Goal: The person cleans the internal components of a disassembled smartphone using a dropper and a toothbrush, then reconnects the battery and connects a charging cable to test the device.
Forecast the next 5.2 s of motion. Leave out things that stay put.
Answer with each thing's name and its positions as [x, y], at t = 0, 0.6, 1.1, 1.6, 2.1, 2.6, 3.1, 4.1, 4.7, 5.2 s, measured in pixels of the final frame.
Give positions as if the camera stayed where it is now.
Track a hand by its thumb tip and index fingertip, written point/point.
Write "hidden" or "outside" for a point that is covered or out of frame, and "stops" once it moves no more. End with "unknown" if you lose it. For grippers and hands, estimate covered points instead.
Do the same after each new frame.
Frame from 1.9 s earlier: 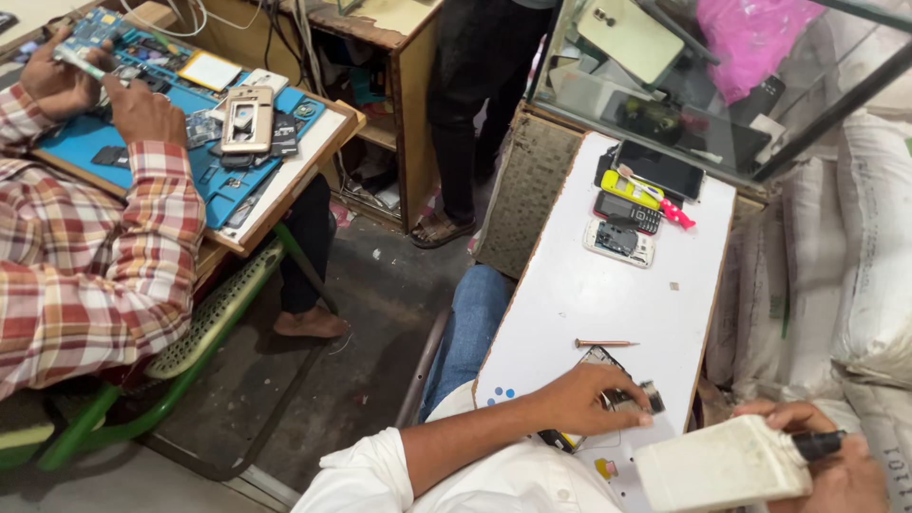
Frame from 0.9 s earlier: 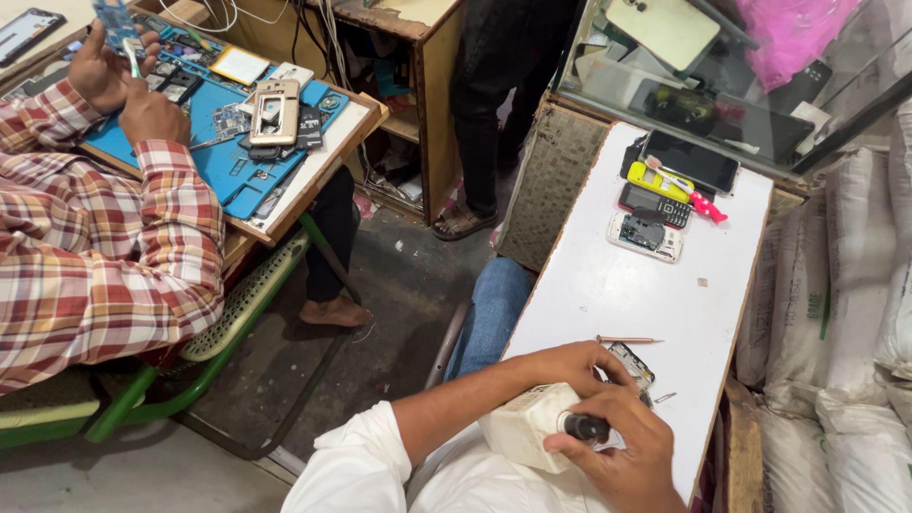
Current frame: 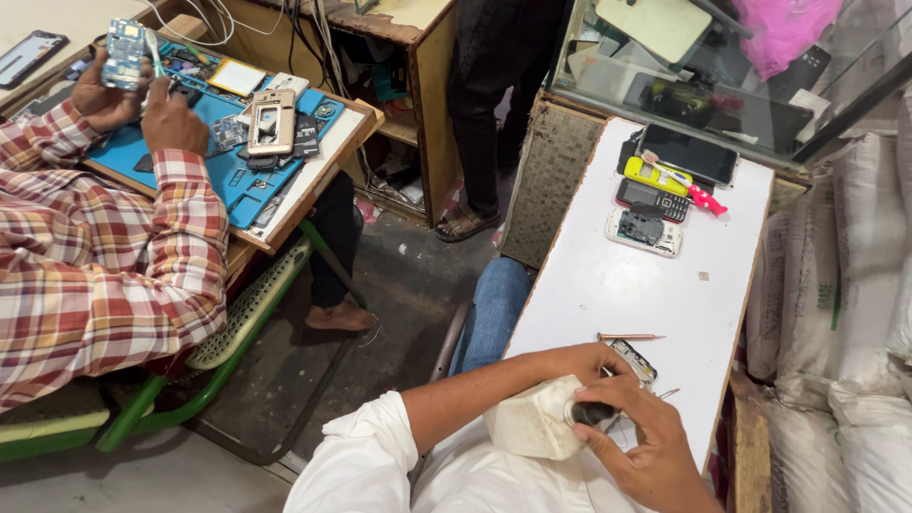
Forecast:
white plastic bottle: [536, 420] [489, 415] [457, 437] [450, 444] [445, 439] [456, 420] [488, 439] stops
black spray cap with tube: [591, 413] [503, 435] [468, 456] [466, 465] [465, 455] [537, 438] [625, 418] [848, 434] stops
left hand: [618, 398]/[636, 389] [607, 412]/[623, 404] [610, 417]/[626, 412] [610, 418]/[625, 410] [608, 412]/[623, 405] [611, 403]/[628, 398] [603, 405]/[626, 400] [627, 405]/[647, 383] stops
right hand: [575, 433]/[576, 390] [498, 455]/[483, 419] [463, 479]/[459, 442] [466, 471]/[447, 450] [478, 453]/[457, 432] [477, 467]/[454, 449] [612, 439]/[661, 411] [838, 438]/[881, 440] [834, 434]/[884, 440] [836, 431]/[875, 439]

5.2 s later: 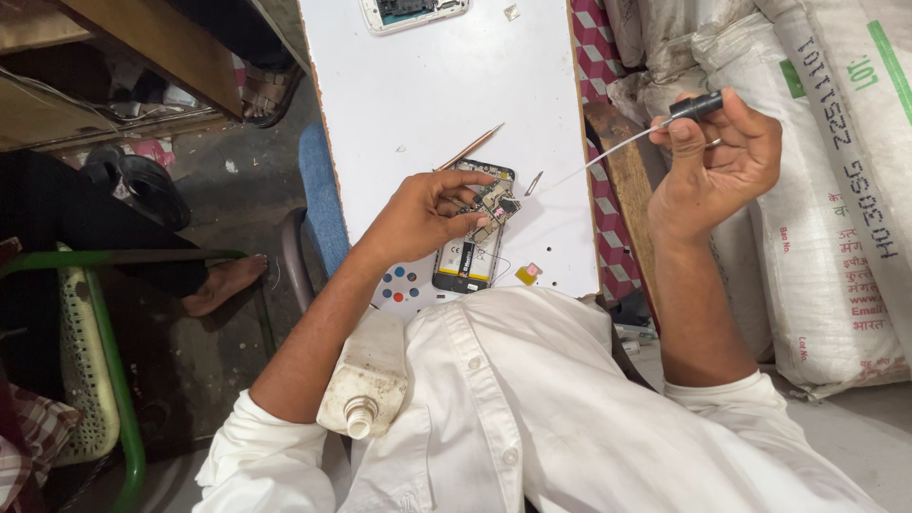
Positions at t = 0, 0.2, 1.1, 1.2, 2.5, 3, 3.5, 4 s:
white plastic bottle: [366, 378] [366, 378] [366, 378] [366, 378] [366, 378] [366, 378] [340, 390] [336, 404]
black spray cap with tube: [694, 107] [691, 112] [699, 114] [696, 116] [598, 173] [456, 272] [342, 445] hidden
right hand: [683, 115]/[722, 97] [674, 121]/[716, 103] [679, 123]/[730, 101] [677, 123]/[729, 103] [554, 233]/[575, 158] [436, 337]/[459, 246] [349, 463]/[307, 462] [365, 473]/[309, 479]

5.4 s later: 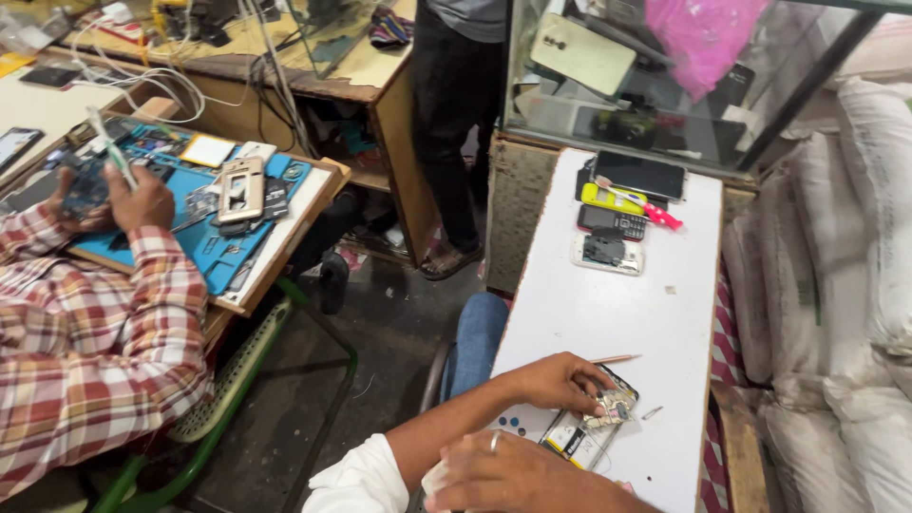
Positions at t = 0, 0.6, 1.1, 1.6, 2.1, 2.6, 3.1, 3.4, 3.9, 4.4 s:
white plastic bottle: [439, 482] [457, 473] [463, 480] stops
blue and pink toothbrush: [641, 205] [641, 205] [635, 205] [645, 203] [677, 409] [641, 411] [638, 409] [649, 424] stops
right hand: outside/[447, 497] outside/[451, 490] [637, 220]/[635, 204] [655, 204]/[653, 200] [678, 407]/[679, 400] [634, 411]/[640, 405] [636, 412]/[642, 408] [645, 425]/[652, 419] stops

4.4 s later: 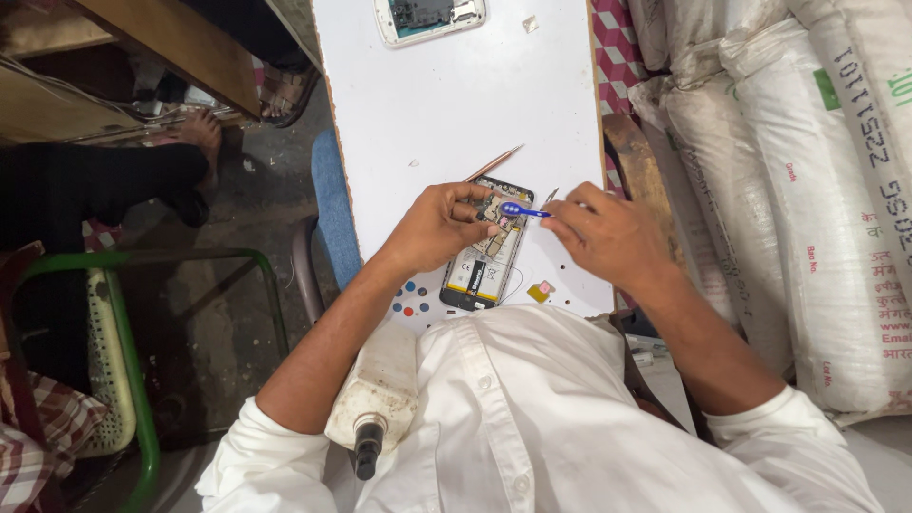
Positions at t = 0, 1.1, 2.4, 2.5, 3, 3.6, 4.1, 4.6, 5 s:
blue and pink toothbrush: [546, 215] [541, 224] [496, 85] [480, 82] [519, 80] stops
small metal shield plate: [540, 291] [540, 291] [540, 291] [540, 291] [540, 291] [540, 291] [547, 295] [555, 300] [553, 265]
right hand: [545, 225]/[551, 214] [544, 231]/[549, 217] [510, 94]/[491, 74] [493, 84]/[480, 67] [556, 159]/[558, 146] [558, 304]/[540, 283] [558, 305]/[544, 291] [571, 306]/[546, 291] [563, 307]/[541, 301]

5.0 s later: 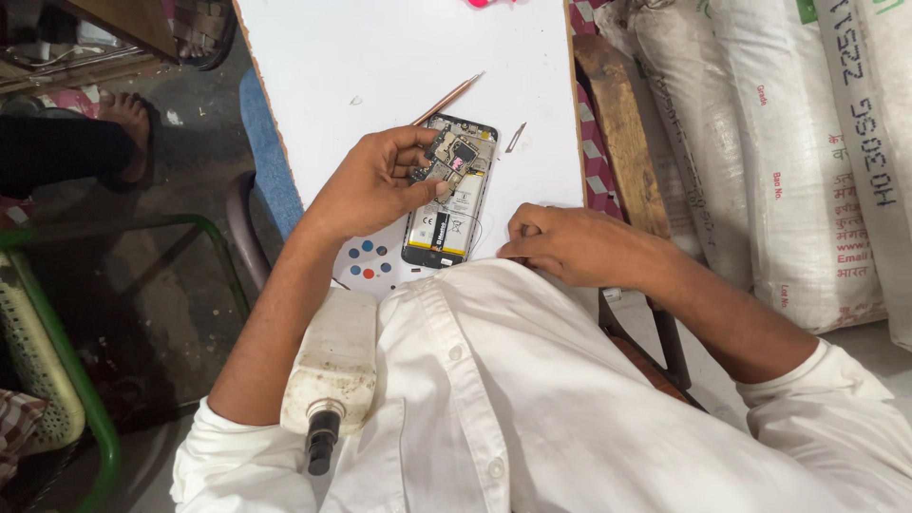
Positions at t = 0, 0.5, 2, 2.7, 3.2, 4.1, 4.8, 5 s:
small metal shield plate: [509, 221] [501, 165] [461, 167] [462, 171] [462, 170] [461, 162] [469, 169] [471, 175]
left hand: [447, 191]/[449, 147] [453, 192]/[459, 151] [454, 178]/[455, 169] [455, 180]/[452, 172] [455, 178]/[454, 169] [455, 173]/[455, 168] [459, 178]/[455, 170] [461, 187]/[455, 182]
right hand: [525, 265]/[501, 259] [508, 189]/[497, 151] [487, 175]/[474, 157] [476, 167]/[475, 162] [479, 163]/[475, 158] [465, 180]/[463, 141] [485, 162]/[484, 159] [485, 164]/[485, 161]

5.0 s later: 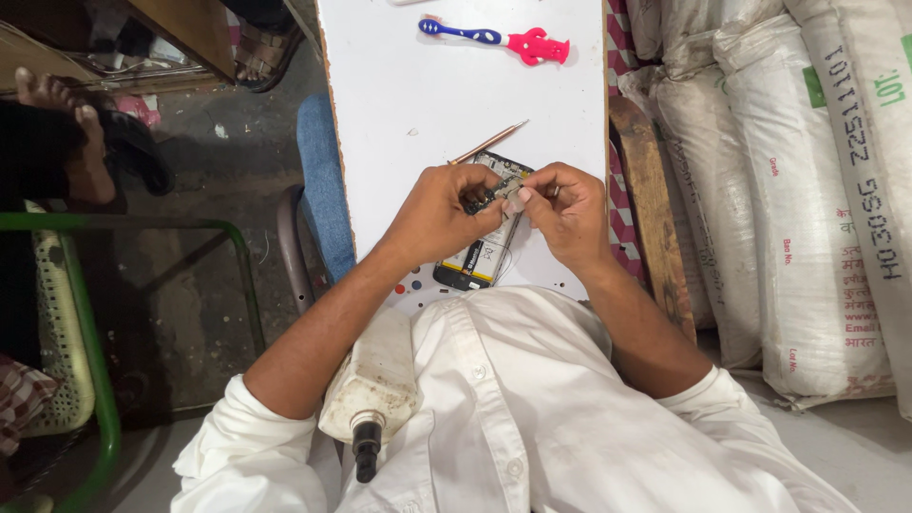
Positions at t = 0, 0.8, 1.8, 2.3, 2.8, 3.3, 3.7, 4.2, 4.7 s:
white plastic bottle: [372, 380] [372, 380] [372, 380] [372, 380] [372, 380] [372, 380] [348, 372] outside outside
black spray cap with tube: [368, 450] [368, 450] [368, 450] [368, 450] [368, 450] [368, 450] [332, 428] outside outside
phone circuit board: [502, 194] [527, 218] [518, 177] [509, 180] [502, 179] [506, 175] [497, 163] [497, 163] [495, 179]
opened smartphone with exposed battery: [482, 229] [482, 229] [483, 220] [485, 222] [484, 224] [490, 221] [481, 210] stops
left hand: [502, 210]/[496, 205] [516, 244]/[531, 230] [487, 217]/[509, 128] [459, 186]/[474, 139] [468, 219]/[475, 166] [461, 228]/[452, 208] [377, 113]/[368, 100] [385, 172]/[389, 139] [518, 253]/[462, 142]
right hand: [523, 192]/[523, 189] [548, 208]/[528, 165] [542, 188]/[532, 155] [531, 183]/[525, 155] [527, 181]/[522, 165] [514, 201]/[521, 162] [401, 399]/[322, 336] [477, 5]/outside outside

